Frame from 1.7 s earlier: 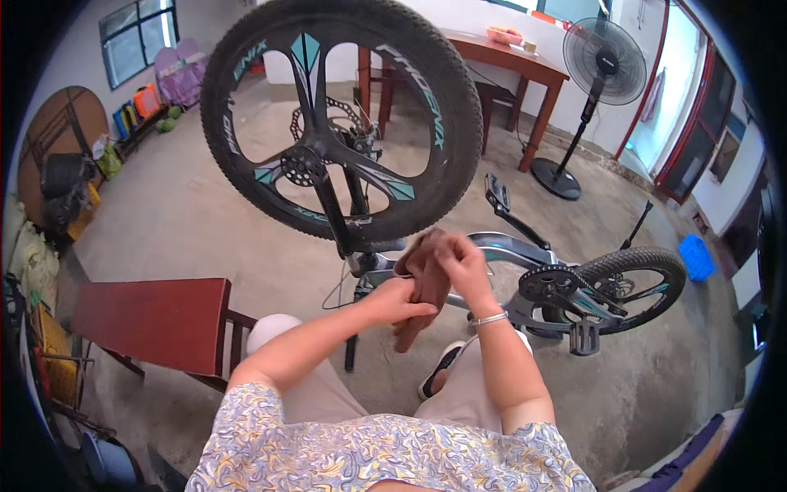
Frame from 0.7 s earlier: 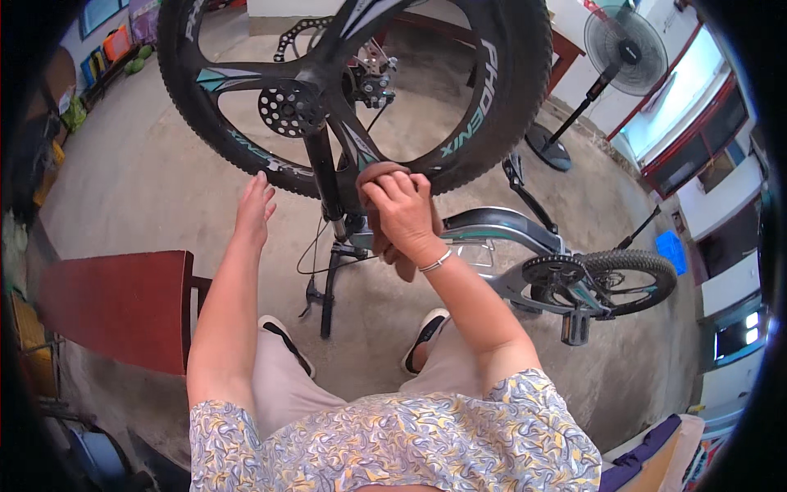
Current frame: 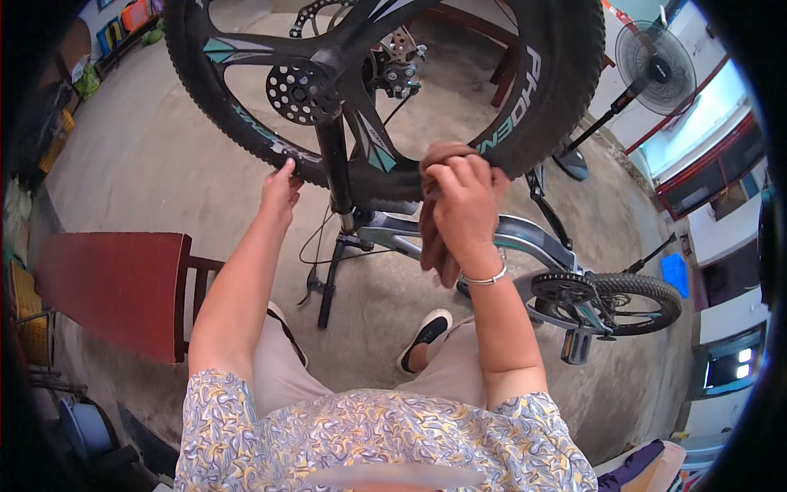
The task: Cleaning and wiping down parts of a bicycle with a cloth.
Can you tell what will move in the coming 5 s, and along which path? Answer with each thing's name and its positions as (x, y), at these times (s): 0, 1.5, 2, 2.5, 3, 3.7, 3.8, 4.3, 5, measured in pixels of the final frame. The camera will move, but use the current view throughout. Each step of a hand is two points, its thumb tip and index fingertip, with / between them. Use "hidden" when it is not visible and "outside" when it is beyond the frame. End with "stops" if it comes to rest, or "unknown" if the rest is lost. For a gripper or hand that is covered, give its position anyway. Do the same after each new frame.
brown cloth: (440, 203) (415, 230) (431, 215) (425, 226) (433, 225) (465, 187) (435, 194) (403, 228) (439, 224)
black three-spoke bicycle front wheel: (330, 68) (338, 59) (330, 58) (337, 61) (323, 63) (332, 58) (327, 61) (339, 62) (346, 58)
left hand: (290, 158)/(294, 165) (285, 151)/(292, 156) (260, 140)/(259, 143) (287, 152)/(298, 163) (244, 141)/(256, 147) (260, 143)/(272, 150) (242, 139)/(255, 145) (289, 154)/(273, 156) (250, 139)/(235, 147)
right hand: (442, 190)/(434, 174) (418, 196)/(414, 183) (415, 199)/(406, 179) (439, 200)/(429, 175) (438, 203)/(439, 171) (468, 187)/(472, 151) (429, 196)/(427, 167) (407, 205)/(403, 193) (420, 206)/(415, 188)

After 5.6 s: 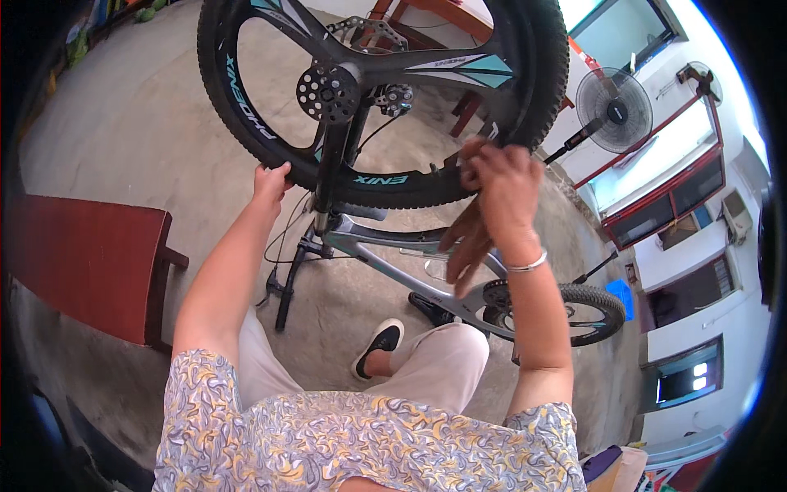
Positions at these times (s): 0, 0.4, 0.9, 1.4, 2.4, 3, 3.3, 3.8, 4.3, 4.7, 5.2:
brown cloth: (473, 215) (463, 208) (481, 195) (440, 193) (477, 213) (387, 158) (449, 198) (390, 271) (374, 100) (307, 117) (304, 116)
black three-spoke bicycle front wheel: (350, 71) (348, 74) (357, 74) (353, 72) (352, 75) (353, 74) (353, 76) (373, 73) stops
left hand: (291, 164)/(276, 161) (281, 158)/(261, 155) (259, 153)/(240, 151) (262, 151)/(247, 148) (249, 156)/(235, 148) (258, 197)/(248, 181) (263, 196)/(251, 179) (353, 262)/(353, 253) outside (356, 101)/(343, 79) (321, 54)/(311, 45)
right hand: (483, 177)/(477, 162) (475, 173)/(474, 151) (512, 144)/(505, 113) (451, 150)/(444, 121) (483, 156)/(482, 141) (401, 112)/(395, 98) (466, 155)/(459, 133) (403, 232)/(392, 226) (435, 259)/(426, 248) (403, 273)/(400, 262) (405, 282)/(403, 273)

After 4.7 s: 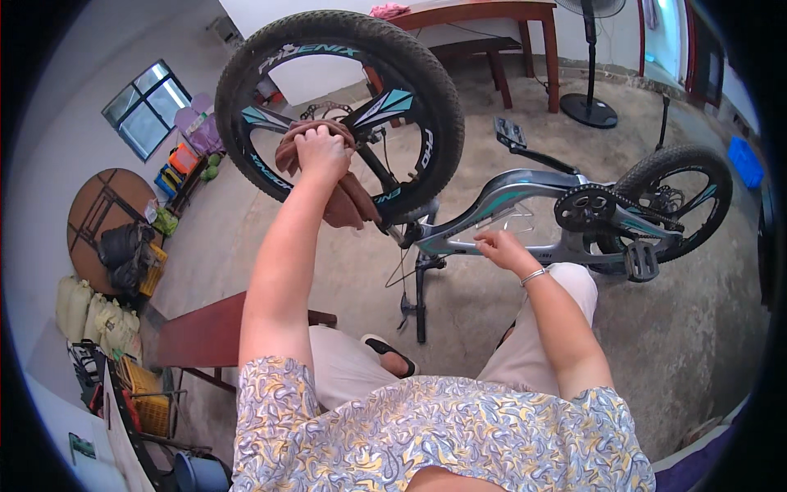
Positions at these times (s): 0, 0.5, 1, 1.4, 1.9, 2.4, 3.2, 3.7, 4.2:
brown cloth: (332, 178) (336, 178) (258, 142) (283, 147) (261, 110) (329, 94) (302, 136) (284, 158) (303, 167)
left hand: (351, 150)/(337, 143) (313, 140)/(309, 138) (242, 90)/(226, 90) (272, 128)/(258, 120) (290, 49)/(274, 65) (386, 73)/(358, 65) (294, 123)/(291, 125) (248, 147)/(249, 138) (294, 141)/(297, 138)
right hand: (479, 245)/(477, 238) (486, 252)/(484, 246) (480, 263)/(476, 253) (482, 207)/(478, 191) (444, 103)/(450, 74) (457, 122)/(462, 95) (488, 168)/(484, 153) (505, 172)/(502, 161) (494, 180)/(491, 172)

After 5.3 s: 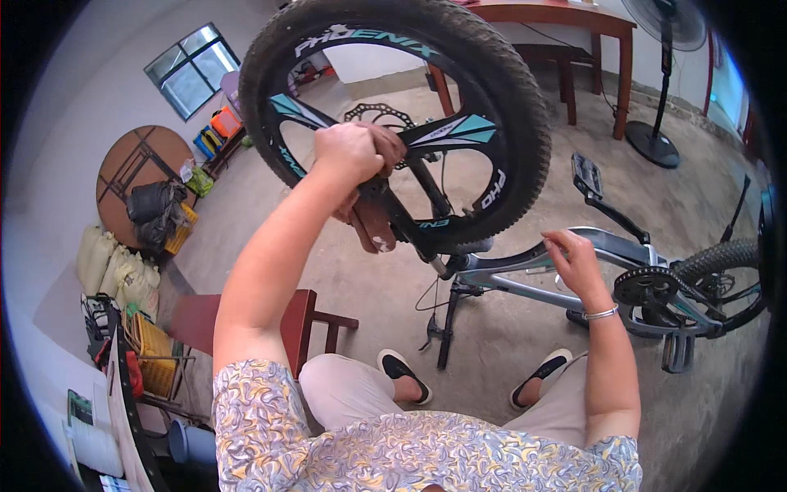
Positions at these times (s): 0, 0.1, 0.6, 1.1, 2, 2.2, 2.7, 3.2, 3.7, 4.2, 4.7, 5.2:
brown cloth: (371, 184) (367, 194) (367, 209) (336, 161) (406, 211) (404, 230) (402, 213) (402, 228) (388, 205) (384, 240) (356, 201) (370, 218)
left hand: (372, 161)/(365, 153) (372, 163)/(363, 157) (369, 160)/(372, 164) (374, 163)/(368, 151) (365, 173)/(386, 170) (376, 201)/(392, 199) (347, 175)/(368, 164) (372, 192)/(378, 189) (381, 177)/(372, 171) (378, 226)/(368, 208) (318, 146)/(333, 148) (342, 158)/(352, 157)
right hand: (551, 245)/(548, 236) (552, 246)/(549, 238) (544, 245)/(540, 238) (532, 252)/(529, 244) (528, 252)/(524, 244) (529, 253)/(526, 246) (531, 261)/(527, 255) (531, 262)/(527, 254) (525, 268)/(521, 260) (526, 267)/(522, 259) (534, 269)/(531, 262) (521, 268)/(517, 261)

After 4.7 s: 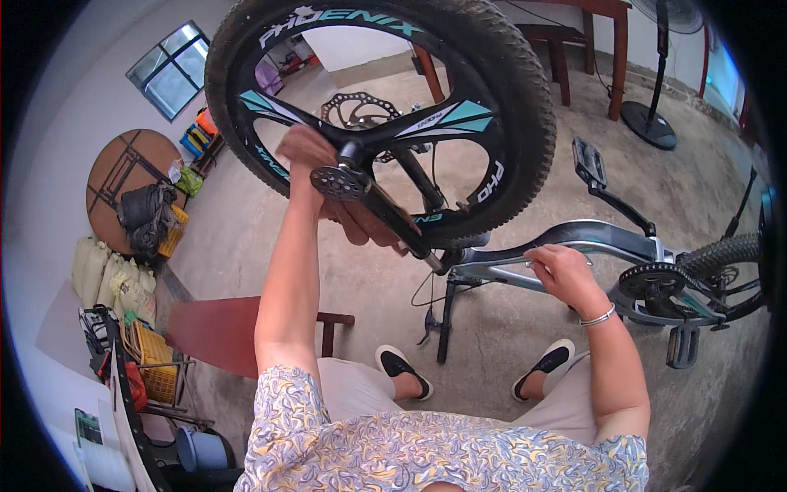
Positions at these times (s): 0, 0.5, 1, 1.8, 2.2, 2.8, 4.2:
brown cloth: (344, 197) (360, 215) (313, 158) (376, 227) (340, 232) (443, 200) (484, 196)
left hand: (301, 140)/(316, 142) (326, 152)/(337, 150) (269, 116)/(279, 109) (362, 204)/(360, 192) (342, 215)/(337, 213) (387, 136)/(407, 127) (511, 197)/(500, 165)
right hand: (536, 265)/(533, 258) (522, 264)/(518, 256) (519, 265)/(515, 256) (517, 265)/(514, 257) (533, 264)/(527, 257) (535, 267)/(530, 259) (537, 264)/(537, 260)

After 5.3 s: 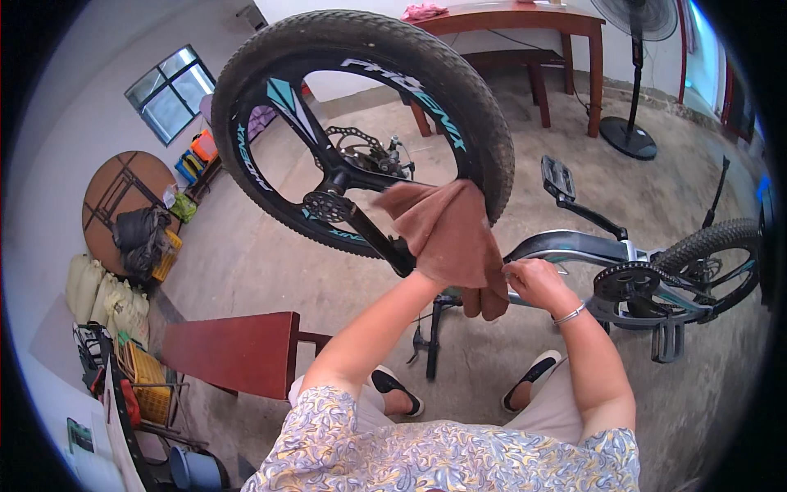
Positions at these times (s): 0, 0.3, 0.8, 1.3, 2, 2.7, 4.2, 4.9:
brown cloth: (453, 236) (380, 141) (465, 216) (360, 105) (445, 221) (399, 153) (470, 236) (408, 304)
black three-spoke bicycle front wheel: (344, 175) (356, 162) (348, 173) (353, 164) (348, 171) (357, 163) (356, 170) (352, 168)
left hand: (474, 242)/(469, 211) (386, 118)/(365, 96) (454, 176)/(438, 150) (405, 85)/(374, 60) (469, 226)/(464, 198) (441, 137)/(419, 111) (473, 198)/(463, 183) (410, 301)/(407, 287)

